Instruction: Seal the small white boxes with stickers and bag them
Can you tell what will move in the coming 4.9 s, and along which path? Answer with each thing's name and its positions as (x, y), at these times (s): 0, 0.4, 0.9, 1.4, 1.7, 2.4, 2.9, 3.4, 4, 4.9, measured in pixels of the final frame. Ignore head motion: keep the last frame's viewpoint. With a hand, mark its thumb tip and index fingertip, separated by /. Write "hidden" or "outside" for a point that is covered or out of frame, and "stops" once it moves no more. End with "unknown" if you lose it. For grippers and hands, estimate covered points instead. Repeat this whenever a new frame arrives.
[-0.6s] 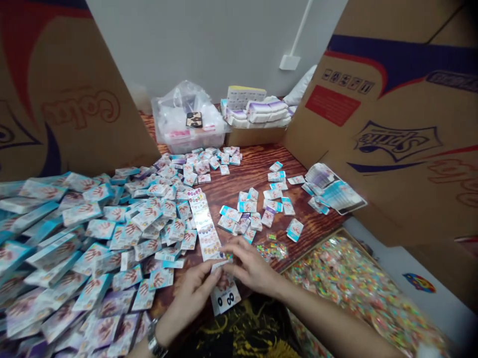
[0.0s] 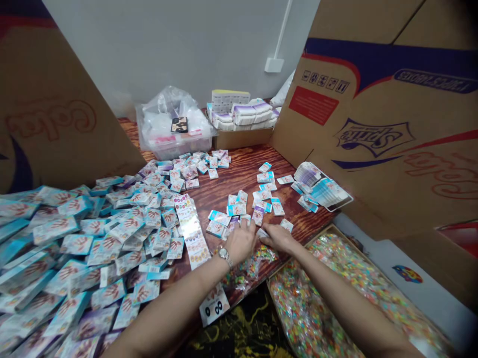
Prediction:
nail sticker strip: (262, 234) (260, 232) (210, 241) hidden hidden hidden hidden hidden hidden hidden
small white and blue box: hidden (239, 216) (202, 248) (194, 256) (183, 261) (179, 261) (175, 264) (151, 280) (156, 284) (147, 298)
left hand: (256, 236)/(254, 225) (244, 223)/(248, 220) (198, 262)/(198, 235) (190, 271)/(193, 239) (178, 276)/(182, 245) (177, 273)/(180, 245) (171, 277)/(173, 250) (154, 289)/(148, 261) (153, 306)/(154, 287) (154, 298)/(132, 274)
right hand: (262, 238)/(262, 232) (259, 235)/(260, 230) (217, 239)/(208, 238) (206, 259)/(197, 258) (198, 266)/(182, 265) (186, 259)/(176, 257) (180, 257)/(175, 257) (163, 284)/(146, 273) (159, 286)/(153, 272) (160, 309)/(131, 301)

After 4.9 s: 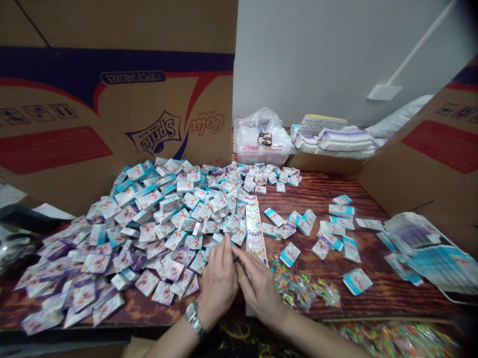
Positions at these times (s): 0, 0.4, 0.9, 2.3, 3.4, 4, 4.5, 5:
small white and blue box: (234, 256) (240, 244) hidden hidden hidden hidden hidden hidden
left hand: (231, 260)/(229, 233) (231, 260)/(227, 231) (231, 221)/(229, 199) (240, 203)/(243, 200) (243, 182)/(247, 176) (260, 267)/(251, 242) (254, 263)/(246, 239) (256, 260)/(246, 236)
right hand: (241, 269)/(230, 250) (248, 240)/(243, 233) (240, 188)/(243, 179) (262, 201)/(258, 193) (251, 240)/(251, 226) (255, 241)/(253, 227) (258, 242)/(256, 221) (252, 248)/(248, 231)

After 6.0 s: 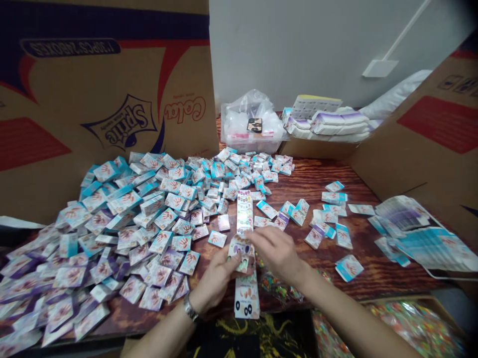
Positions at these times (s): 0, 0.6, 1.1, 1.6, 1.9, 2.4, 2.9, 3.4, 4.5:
nail sticker strip: (243, 255) (244, 229) (247, 226) (249, 230) (253, 222) (264, 234) (263, 245) (268, 258) (312, 243)
left hand: (245, 257)/(248, 251) (222, 244)/(213, 234) (226, 184)/(206, 183) (260, 169)/(251, 158) (253, 191)/(253, 184) (265, 239)/(263, 244) (270, 247)/(269, 244) (267, 248)/(263, 238) (299, 252)/(297, 246)
right hand: (251, 244)/(242, 237) (250, 242)/(245, 243) (248, 245)/(244, 248) (246, 247)/(241, 249) (251, 238)/(250, 245) (270, 229)/(267, 232) (275, 251)/(264, 239) (275, 272)/(264, 270) (322, 248)/(320, 250)

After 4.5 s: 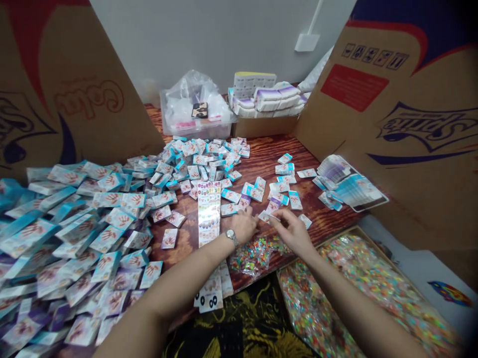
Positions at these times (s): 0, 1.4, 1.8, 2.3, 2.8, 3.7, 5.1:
nail sticker strip: (264, 216) hidden (252, 215) (216, 238) hidden hidden hidden
small white and blue box: hidden (223, 249) (215, 244) (208, 247) (212, 248) (219, 244) hidden
left hand: (259, 227)/(257, 221) (215, 252)/(221, 238) (213, 255)/(211, 235) (210, 256)/(210, 235) (212, 259)/(211, 235) (213, 258)/(217, 237) (200, 190)/(194, 170)

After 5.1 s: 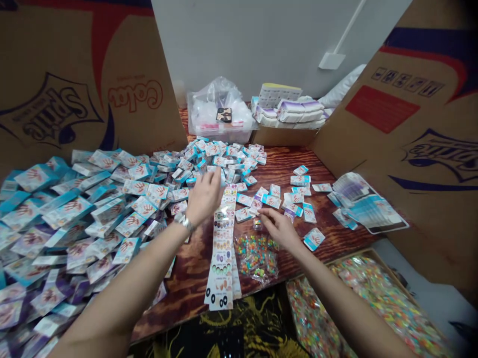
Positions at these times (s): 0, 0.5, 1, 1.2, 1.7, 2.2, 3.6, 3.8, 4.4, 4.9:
nail sticker strip: (223, 244) (223, 246) (223, 241) (224, 243) (223, 242) (224, 245) (289, 222) (283, 235) (265, 232) (258, 223)
small white and blue box: (243, 214) (243, 214) (243, 214) (243, 214) (243, 214) (243, 214) (259, 220) (262, 226) (252, 213) (236, 236)
left hand: (224, 190)/(221, 170) (237, 207)/(238, 195) (256, 240)/(256, 230) (260, 286)/(254, 280) (244, 269)/(255, 277) (223, 236)/(231, 234) (260, 227)/(262, 222) (255, 224)/(258, 222) (254, 219)/(252, 202) (238, 245)/(236, 226)
right hand: (262, 218)/(257, 213) (252, 209)/(249, 204) (246, 209)/(241, 203) (223, 239)/(220, 213) (227, 232)/(220, 226) (244, 252)/(227, 246) (291, 217)/(290, 220) (290, 234)/(288, 237) (268, 231)/(271, 229) (264, 227)/(262, 217)

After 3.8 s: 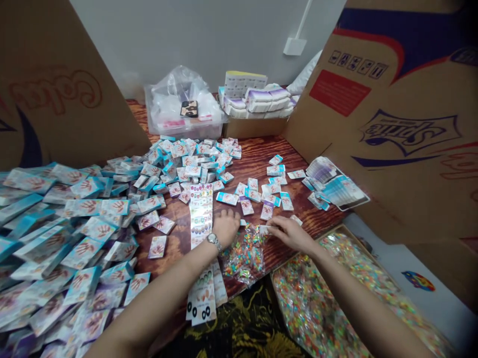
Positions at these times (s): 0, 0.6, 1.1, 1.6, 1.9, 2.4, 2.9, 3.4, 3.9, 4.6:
nail sticker strip: (263, 230) (247, 227) (235, 223) (215, 241) hidden hidden hidden hidden hidden hidden
small white and blue box: (242, 223) (228, 214) (210, 243) (203, 254) (203, 253) (205, 250) (207, 251) (205, 250) (204, 247) (201, 217)
left hand: (234, 223)/(238, 219) (228, 221)/(226, 203) (214, 252)/(210, 231) (212, 263)/(208, 243) (207, 261)/(206, 240) (205, 259)/(208, 235) (206, 261)/(210, 240) (203, 259)/(207, 238) (206, 254)/(198, 230) (203, 251)/(192, 224)
right hand: (268, 228)/(268, 231) (249, 227)/(252, 224) (240, 228)/(237, 217) (221, 253)/(213, 250) (217, 256)/(207, 254) (215, 249)/(213, 245) (215, 248)/(210, 240) (208, 246)/(208, 241) (215, 251)/(204, 237) (212, 207)/(213, 199)

